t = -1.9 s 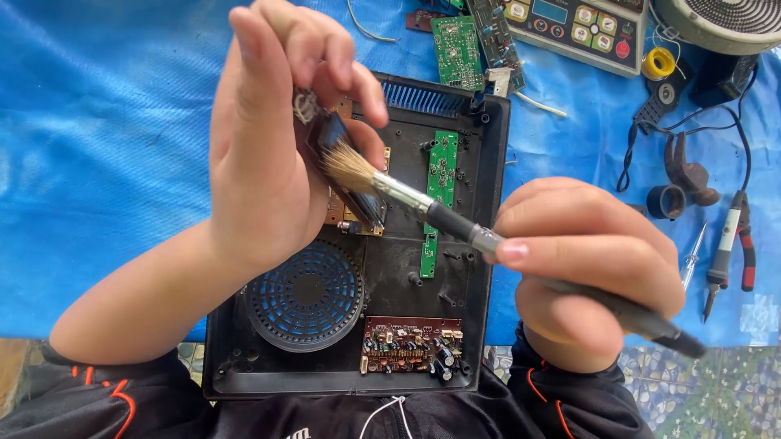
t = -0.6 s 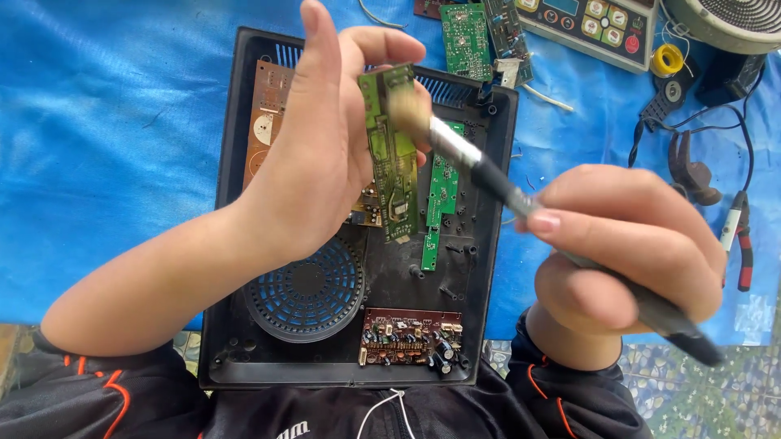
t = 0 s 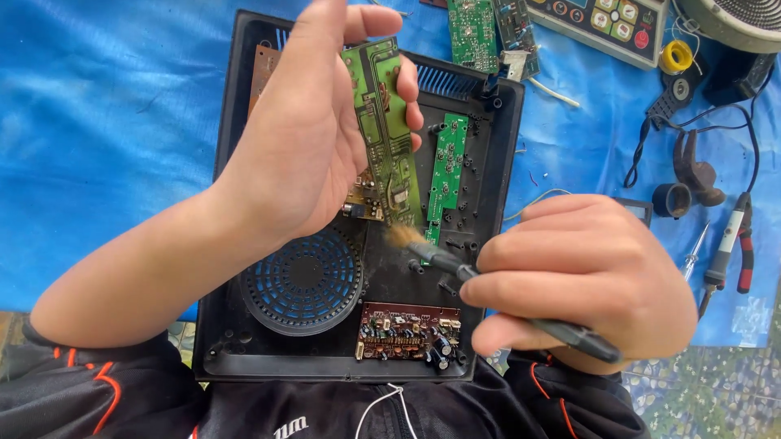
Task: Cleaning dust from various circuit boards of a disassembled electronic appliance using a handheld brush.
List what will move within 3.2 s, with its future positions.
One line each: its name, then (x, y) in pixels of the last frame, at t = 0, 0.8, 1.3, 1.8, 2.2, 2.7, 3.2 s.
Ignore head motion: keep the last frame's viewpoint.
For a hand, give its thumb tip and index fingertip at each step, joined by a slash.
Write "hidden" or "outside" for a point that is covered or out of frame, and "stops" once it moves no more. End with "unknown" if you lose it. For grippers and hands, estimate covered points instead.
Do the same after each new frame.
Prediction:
paintbrush with black and grey handle: (488, 283) (422, 367) (415, 420) (424, 367) (395, 312) (452, 262) (457, 260)
narrow display circuit board: (384, 132) (218, 429) outside (286, 387) (300, 354) (279, 351) (282, 348)
left hand: (340, 9)/(393, 29) outside/(221, 418) outside (230, 412)/(215, 395) (258, 366)/(260, 359) (247, 358)/(225, 342) (249, 348)/(214, 314)
right hand: (480, 348)/(471, 298) (385, 389)/(375, 345) outside/(348, 434) (400, 412)/(419, 380) (397, 332)/(427, 310) (435, 287)/(433, 255) (441, 283)/(439, 246)

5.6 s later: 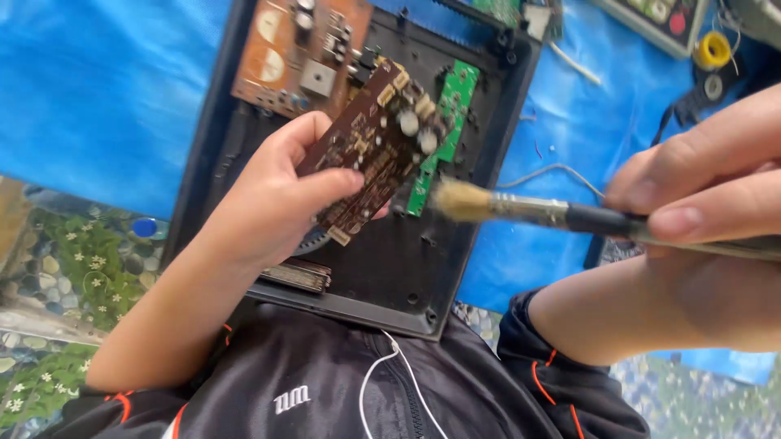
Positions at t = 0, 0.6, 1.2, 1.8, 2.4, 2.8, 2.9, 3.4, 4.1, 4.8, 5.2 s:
paintbrush with black and grey handle: (628, 226) (490, 92) (507, 99) (500, 34) (622, 160) (522, 84) (584, 33) (572, 6) (606, 11) outside outside
dark brown circuit board with green underside: (372, 149) (401, 30) outside outside (427, 11) (433, 23) (429, 28) (397, 105) (387, 78) outside outside
left hand: (360, 182)/(345, 156) (385, 24)/outside outside outside (414, 45)/outside (434, 57)/outside (440, 45)/outside (442, 47)/(401, 14) (359, 91)/(413, 25) (431, 4)/outside outside
right hand: (709, 215)/(667, 218) (491, 200)/(485, 140) (535, 194)/(509, 147) (491, 149)/(478, 111) (680, 224)/(625, 196) (593, 68)/(531, 114) outside/(579, 73) outside/(567, 38) outside/(578, 38) (520, 18)/(485, 40) (512, 11)/(472, 35)

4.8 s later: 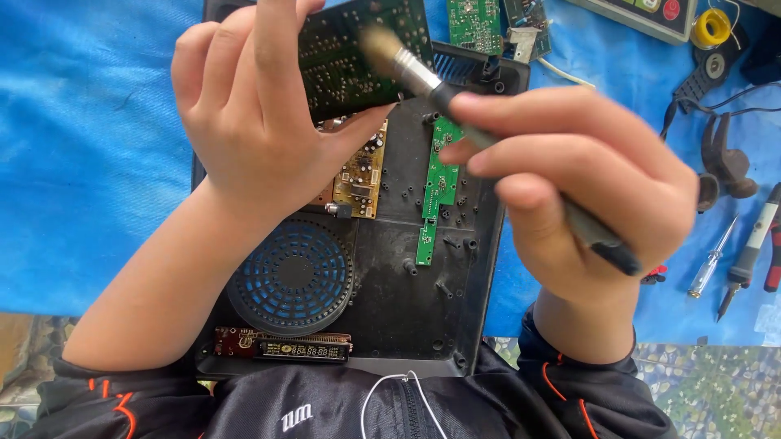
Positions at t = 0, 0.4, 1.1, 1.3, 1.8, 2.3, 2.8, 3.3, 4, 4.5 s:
paintbrush with black and grey handle: (488, 137) (468, 133) (431, 142) (439, 134) (398, 152) (444, 128) (490, 100) (465, 97) (385, 153) (385, 172)
dark brown circuit board with green underside: (348, 59) (345, 57) (350, 63) (350, 63) (348, 56) (357, 68) (351, 59) (350, 63) (357, 72) (354, 73)
left hand: (404, 100)/outside (398, 81)/outside (395, 103)/outside (395, 92)/outside (393, 92)/outside (391, 81)/(298, 2) (395, 80)/outside (397, 95)/outside (372, 110)/(347, 17) (362, 109)/(332, 6)
right hand: (514, 199)/(473, 169) (504, 194)/(457, 163) (446, 196)/(417, 181) (457, 173)/(433, 160) (431, 175)/(404, 175) (475, 152)/(434, 150) (539, 137)/(472, 140) (507, 135)/(459, 133) (382, 121)/(362, 172) (420, 142)/(392, 181)

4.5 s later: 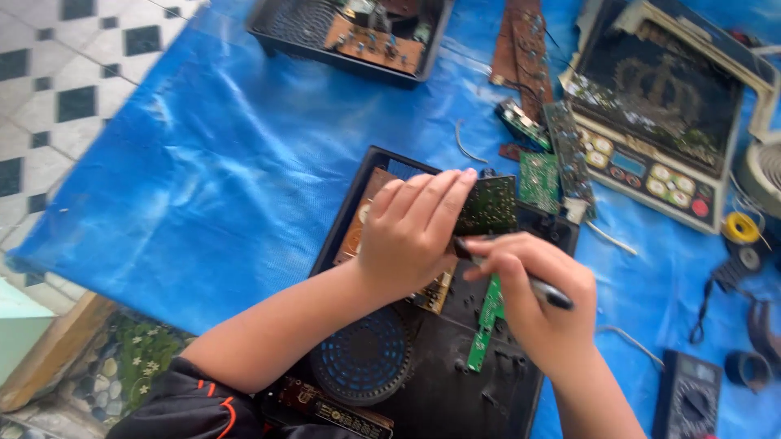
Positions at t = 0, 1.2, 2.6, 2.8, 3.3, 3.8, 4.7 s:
paintbrush with black and grey handle: (491, 266) (576, 226) (516, 292) (489, 290) (492, 293) (509, 279) (523, 312)
dark brown circuit board with green underside: (473, 207) (458, 200) (437, 188) (420, 175) (429, 181) (453, 203) (451, 199)
left hand: (474, 228)/(469, 172) (429, 191)/(494, 188) (397, 161)/(473, 192) (384, 153)/(457, 174) (396, 165)/(462, 185) (419, 196)/(480, 214) (407, 174)/(488, 211)
right hand: (521, 251)/(490, 275) (631, 281)/(584, 262) (538, 324)/(509, 316) (510, 342)/(486, 318) (523, 332)/(486, 319) (538, 326)/(504, 305) (542, 340)/(515, 328)

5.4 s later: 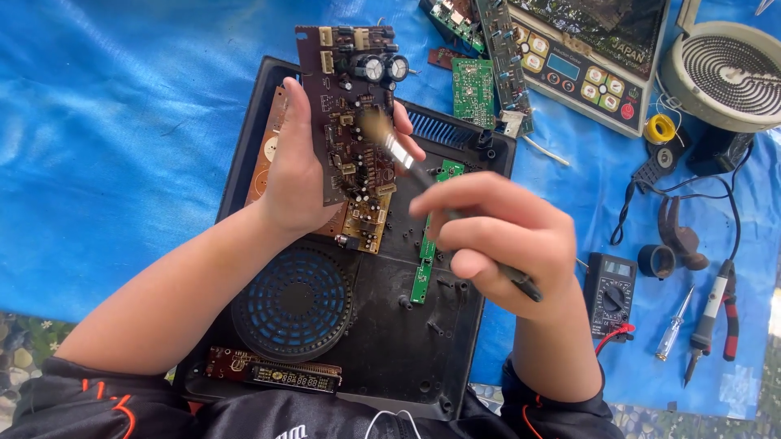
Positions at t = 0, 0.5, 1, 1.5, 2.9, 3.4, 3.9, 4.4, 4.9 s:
paintbrush with black and grey handle: (445, 205) (450, 202) (541, 193) (528, 193) (480, 168) (465, 201) (469, 226) (483, 167) (547, 242)
dark brown circuit board with green underside: (354, 113) (350, 109) (360, 112) (376, 118) (364, 149) (360, 134) (358, 129) (374, 163) (370, 128)
left hand: (289, 84)/(405, 124) (290, 80)/(411, 119) (314, 75)/(395, 62) (314, 85)/(360, 73) (338, 111)/(436, 130) (322, 95)/(430, 117) (320, 100)/(422, 105) (351, 151)/(431, 111) (352, 122)/(415, 87)
right hand: (473, 272)/(448, 258) (483, 264)/(459, 257) (626, 195)/(554, 213) (631, 188)/(534, 206) (528, 241)/(471, 241) (514, 250)/(464, 250) (535, 223)/(475, 233) (547, 238)/(486, 217) (585, 261)/(502, 254)

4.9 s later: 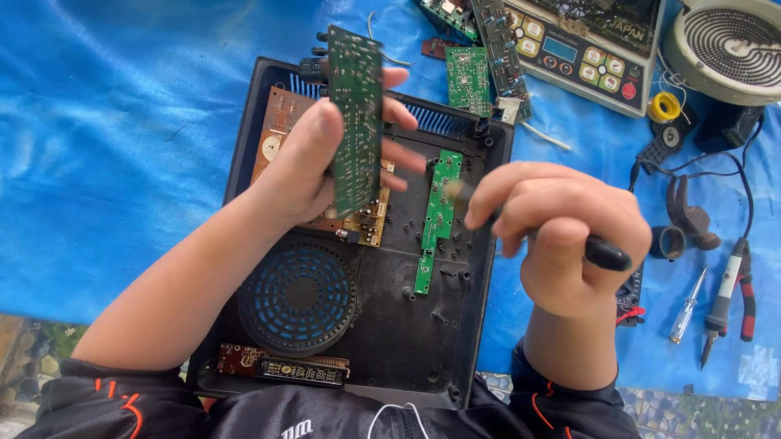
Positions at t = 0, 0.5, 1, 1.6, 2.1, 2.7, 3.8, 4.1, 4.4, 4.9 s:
paintbrush with black and grey handle: (527, 219) (450, 226) (488, 313) (438, 310) (584, 256) (473, 267) (489, 218) (482, 247) (511, 228) (512, 207)
dark brown circuit board with green underside: (355, 119) (382, 166) (612, 246) (380, 270) (409, 184) (403, 186) (401, 191) (393, 179) (398, 182) (403, 196)
left hand: (332, 112)/(400, 77) (415, 278)/(407, 120) (296, 381)/(335, 253) (349, 406)/(388, 190) (382, 106)/(470, 183) (379, 120)/(449, 184) (366, 134)/(447, 182) (358, 125)/(442, 177) (366, 129)/(452, 168) (377, 133)/(456, 172)
right hand: (560, 234)/(489, 236) (380, 284)/(388, 161) (639, 344)/(529, 206) (370, 345)/(429, 219) (747, 345)/(638, 254) (553, 337)/(489, 295) (568, 293)/(501, 268) (600, 292)/(508, 274) (617, 301)/(544, 249) (593, 296)/(517, 256)

